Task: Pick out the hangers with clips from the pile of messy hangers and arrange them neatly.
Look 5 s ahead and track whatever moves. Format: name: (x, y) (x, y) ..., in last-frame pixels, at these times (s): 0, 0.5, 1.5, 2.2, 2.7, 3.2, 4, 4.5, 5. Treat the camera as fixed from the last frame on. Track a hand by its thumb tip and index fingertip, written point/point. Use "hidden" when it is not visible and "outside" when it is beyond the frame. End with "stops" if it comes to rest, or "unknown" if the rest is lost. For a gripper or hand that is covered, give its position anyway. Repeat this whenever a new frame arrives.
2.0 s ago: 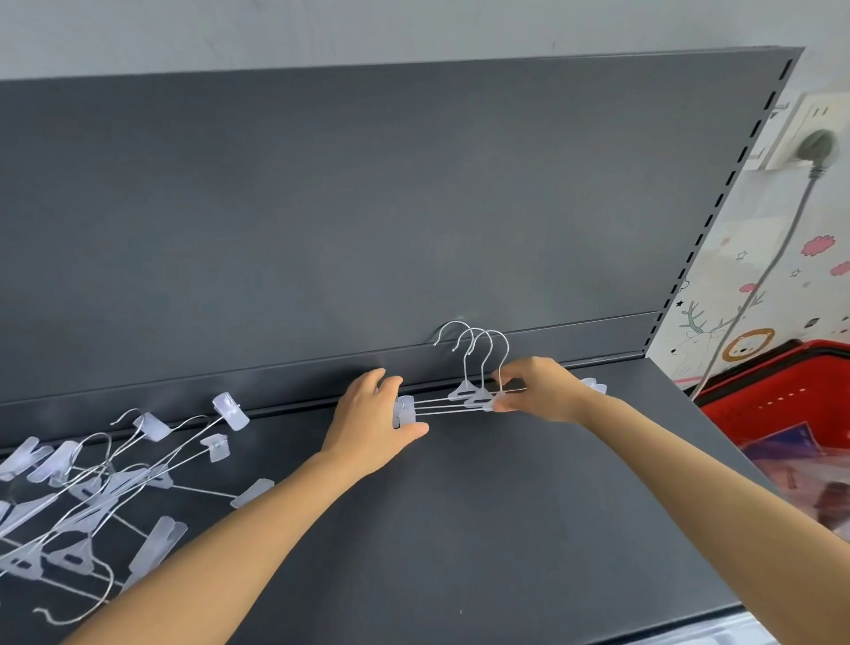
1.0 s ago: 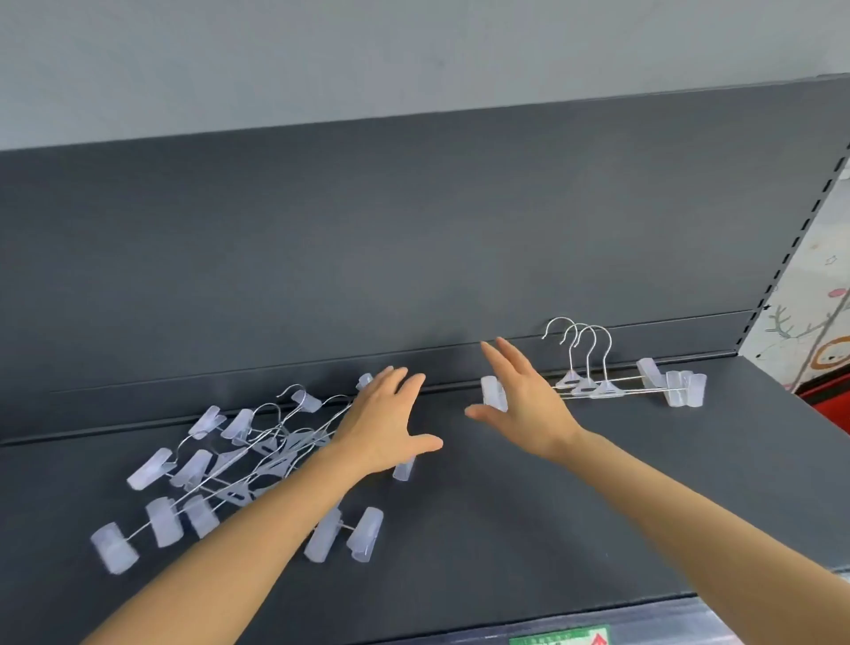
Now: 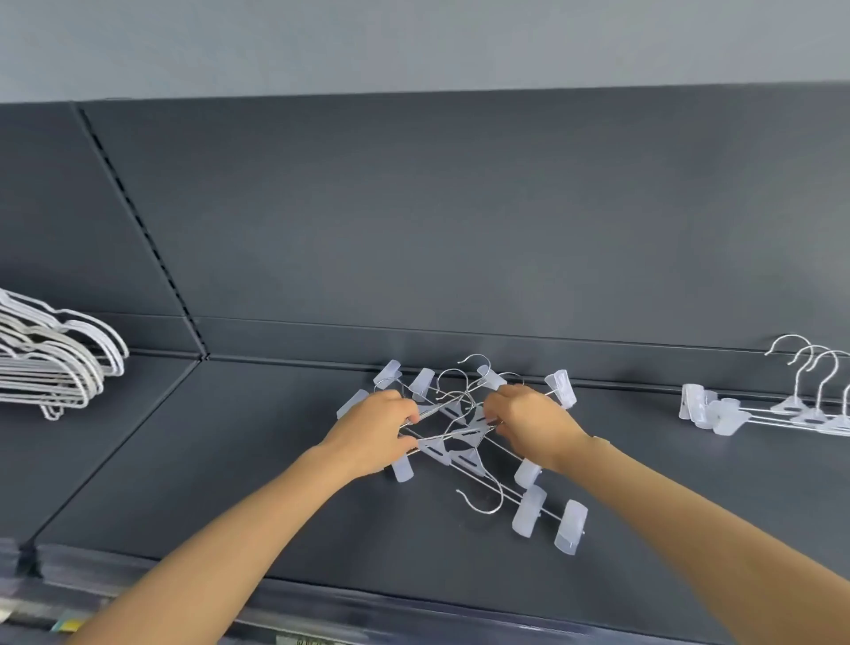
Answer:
pair of clear clip hangers: (475, 428) (492, 418) (503, 428) (514, 432) (459, 432) (456, 424) (464, 420) (481, 412) (482, 428)
clear clip hanger with metal hook: (425, 414) (442, 418) (425, 419) (389, 390) (376, 400) (361, 392) (353, 385) (363, 382) (360, 380)
left hand: (415, 430)/(417, 414) (448, 431)/(455, 409) (397, 413)/(401, 430) (383, 404)/(387, 401) (368, 399)/(372, 410) (346, 381)/(345, 398) (342, 380)/(341, 390) (345, 374)/(333, 388) (341, 370)/(339, 386)
right hand: (506, 420)/(492, 416) (522, 403)/(512, 413) (510, 425)/(511, 433) (515, 421)/(531, 439) (457, 421)/(462, 428) (441, 424)/(463, 415) (450, 402)/(458, 389) (469, 397)/(472, 389) (465, 409)/(500, 422)

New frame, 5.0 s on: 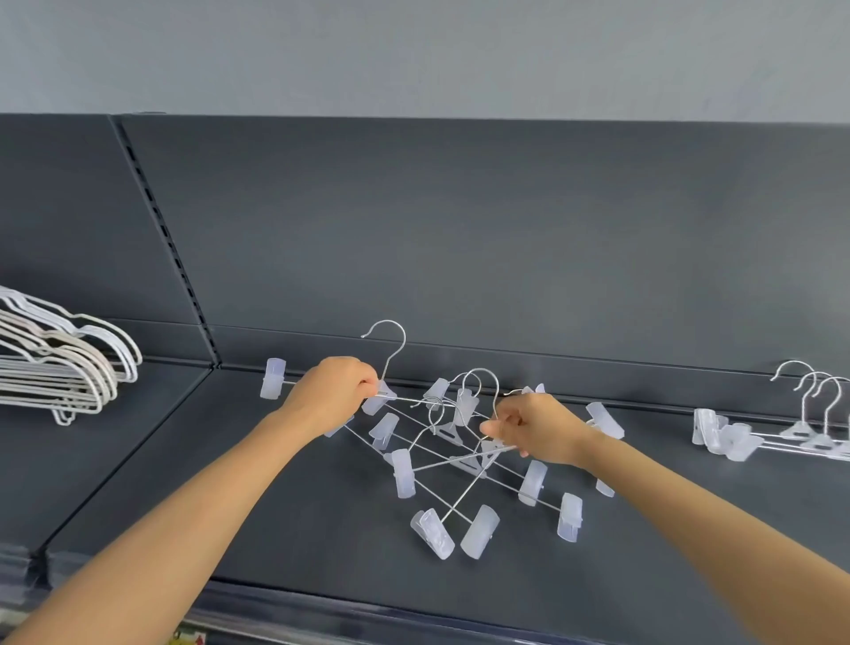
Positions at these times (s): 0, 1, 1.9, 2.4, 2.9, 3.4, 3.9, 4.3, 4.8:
pair of clear clip hangers: (499, 443) (503, 427) (535, 413) (577, 427) (560, 447) (542, 435) (526, 436) (525, 432) (559, 413)
clear clip hanger with metal hook: (375, 392) (390, 411) (438, 392) (426, 389) (414, 392) (393, 383) (375, 394) (368, 412) (374, 410)
left hand: (358, 382)/(357, 398) (371, 410)/(368, 419) (414, 390)/(412, 400) (415, 397)/(421, 397) (403, 390)/(407, 400) (376, 383)/(378, 390) (366, 385)/(362, 400) (357, 411)/(357, 421) (442, 453)/(447, 455)
right hand: (482, 424)/(516, 438) (503, 432)/(500, 414) (542, 409)/(544, 403) (577, 427)/(588, 426) (561, 450)/(571, 450) (548, 438)/(561, 440) (533, 439)/(543, 437) (534, 431)/(545, 432) (554, 405)/(575, 413)

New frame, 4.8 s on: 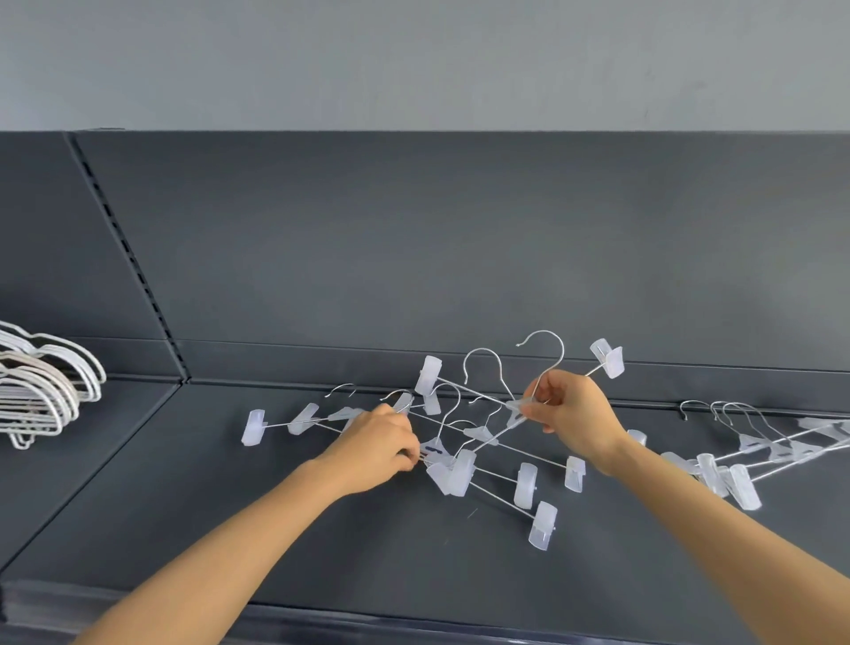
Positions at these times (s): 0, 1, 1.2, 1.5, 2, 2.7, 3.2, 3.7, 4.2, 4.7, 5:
bunch of three clear clip hangers: (778, 451) (778, 451) (778, 451) (778, 451) (778, 451) (778, 451) (778, 451) (778, 451) (797, 451) (796, 455) (804, 445)
pair of clear clip hangers: (521, 411) (591, 380) (579, 388) (562, 397) (591, 395) (624, 425) (663, 442) (788, 477) outside outside outside
left hand: (411, 457)/(416, 458) (418, 441)/(420, 452) (438, 437)/(437, 442) (491, 414)/(487, 402) (501, 408)/(500, 407) (522, 378)/(541, 396) (576, 411)/(580, 411) (655, 390)/(654, 407) (785, 447)/(737, 450) (817, 469)/(747, 445) (792, 466)/(774, 437)
right hand: (516, 404)/(535, 411) (586, 373)/(602, 381) (570, 382)/(592, 389) (553, 390)/(572, 398) (598, 388)/(596, 394) (634, 414)/(650, 436) (662, 444)/(669, 446) (786, 480)/(810, 493) outside outside outside

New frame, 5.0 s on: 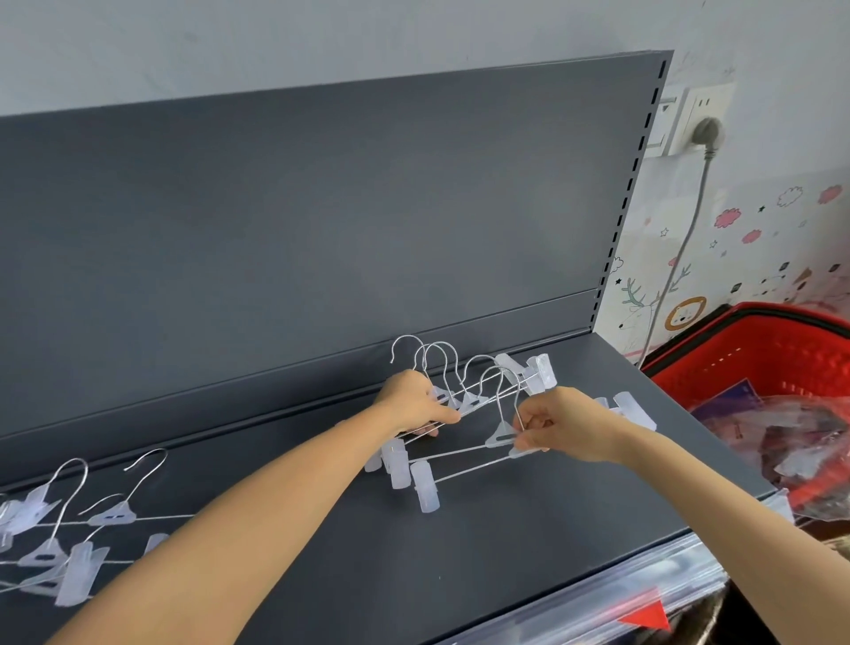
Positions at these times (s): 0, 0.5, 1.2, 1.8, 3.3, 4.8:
bunch of three clear clip hangers: (457, 400) (433, 381) (438, 404) (451, 414) (446, 414) (457, 416)
pair of clear clip hangers: (511, 442) (499, 412) (482, 414) (495, 432) (488, 425) (500, 420)
left hand: (454, 422)/(424, 404) (426, 398)/(404, 385) (438, 424)/(418, 414) (455, 428)/(419, 417) (430, 427)/(414, 422) (498, 437)/(518, 399)
right hand: (512, 442)/(529, 441) (499, 418)/(514, 417) (493, 413)/(505, 415) (509, 431)/(514, 428) (508, 437)/(492, 420) (598, 402)/(591, 387)

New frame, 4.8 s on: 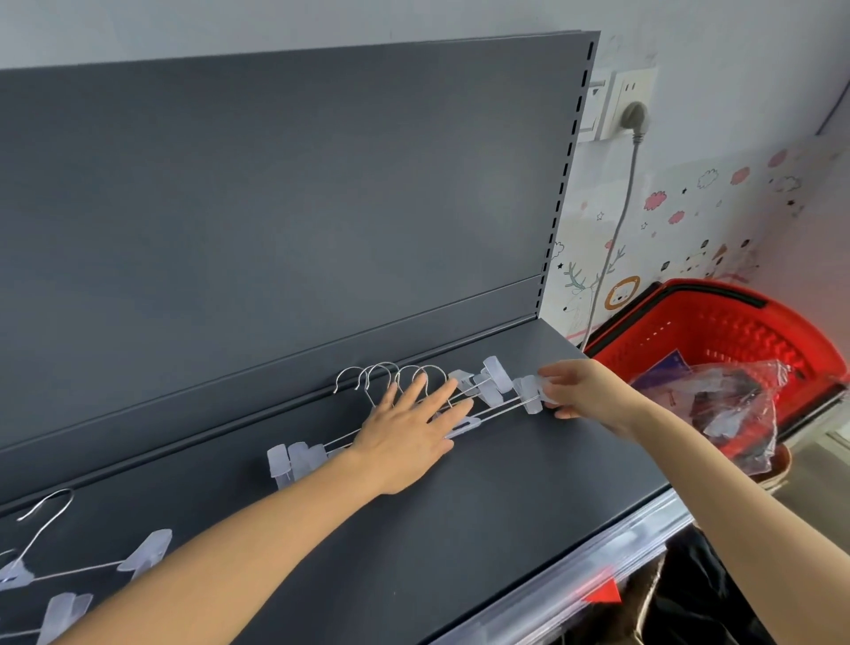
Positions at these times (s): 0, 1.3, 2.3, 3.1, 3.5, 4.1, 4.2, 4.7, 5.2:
bunch of three clear clip hangers: (406, 418) (395, 416) (374, 419) (364, 401) (365, 400) (363, 407) stops
pair of clear clip hangers: (449, 422) (420, 437) (420, 437) (420, 437) (406, 409) stops
left hand: (450, 435)/(468, 393) (397, 458)/(392, 401) (360, 447)/(363, 398) (348, 421)/(343, 372) (350, 430)/(332, 375) (335, 465)/(296, 371) (313, 479)/(271, 380) (77, 599)/(58, 487) outside
right hand: (547, 389)/(539, 375) (403, 363)/(415, 364) (348, 363)/(335, 366) (387, 353)/(393, 315) (422, 415)/(424, 326) (372, 459)/(377, 345) (345, 479)/(344, 366) (152, 555)/(142, 465) outside

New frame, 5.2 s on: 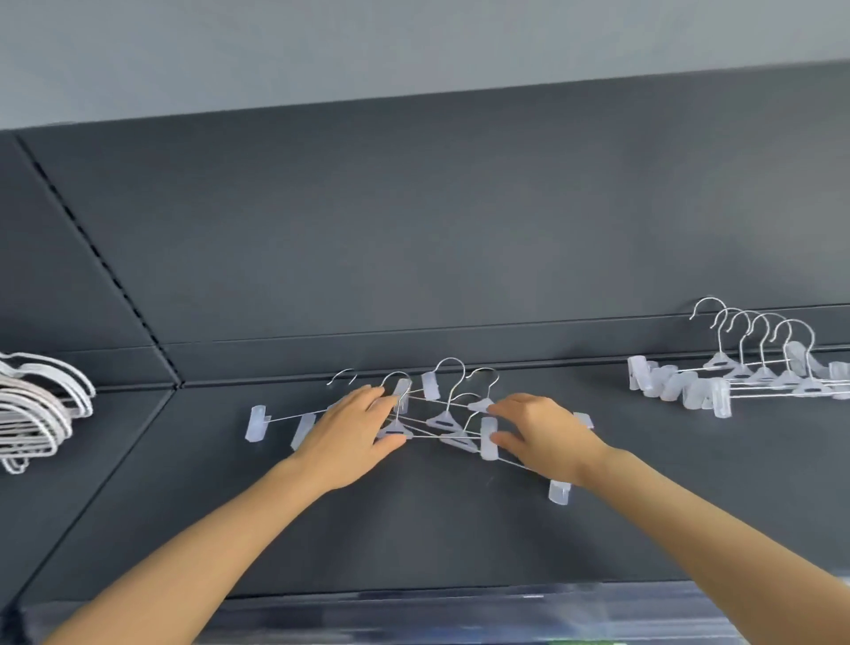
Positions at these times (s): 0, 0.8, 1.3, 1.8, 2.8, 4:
clear clip hanger with metal hook: (339, 408) (338, 408) (296, 383) (308, 387) (343, 487) (354, 479)
clear clip hanger with metal hook: (396, 431) (390, 441) (389, 434) (402, 438) (374, 503) (369, 493)
left hand: (405, 430)/(396, 393) (339, 415)/(341, 395) (286, 385)/(284, 371) (304, 384)/(297, 405) (335, 492)/(340, 490) (329, 482)/(352, 467)
right hand: (496, 428)/(487, 413) (437, 440)/(452, 443) (441, 427)/(445, 441) (474, 434)/(456, 444) (427, 501)/(419, 511) (398, 495)/(403, 493)

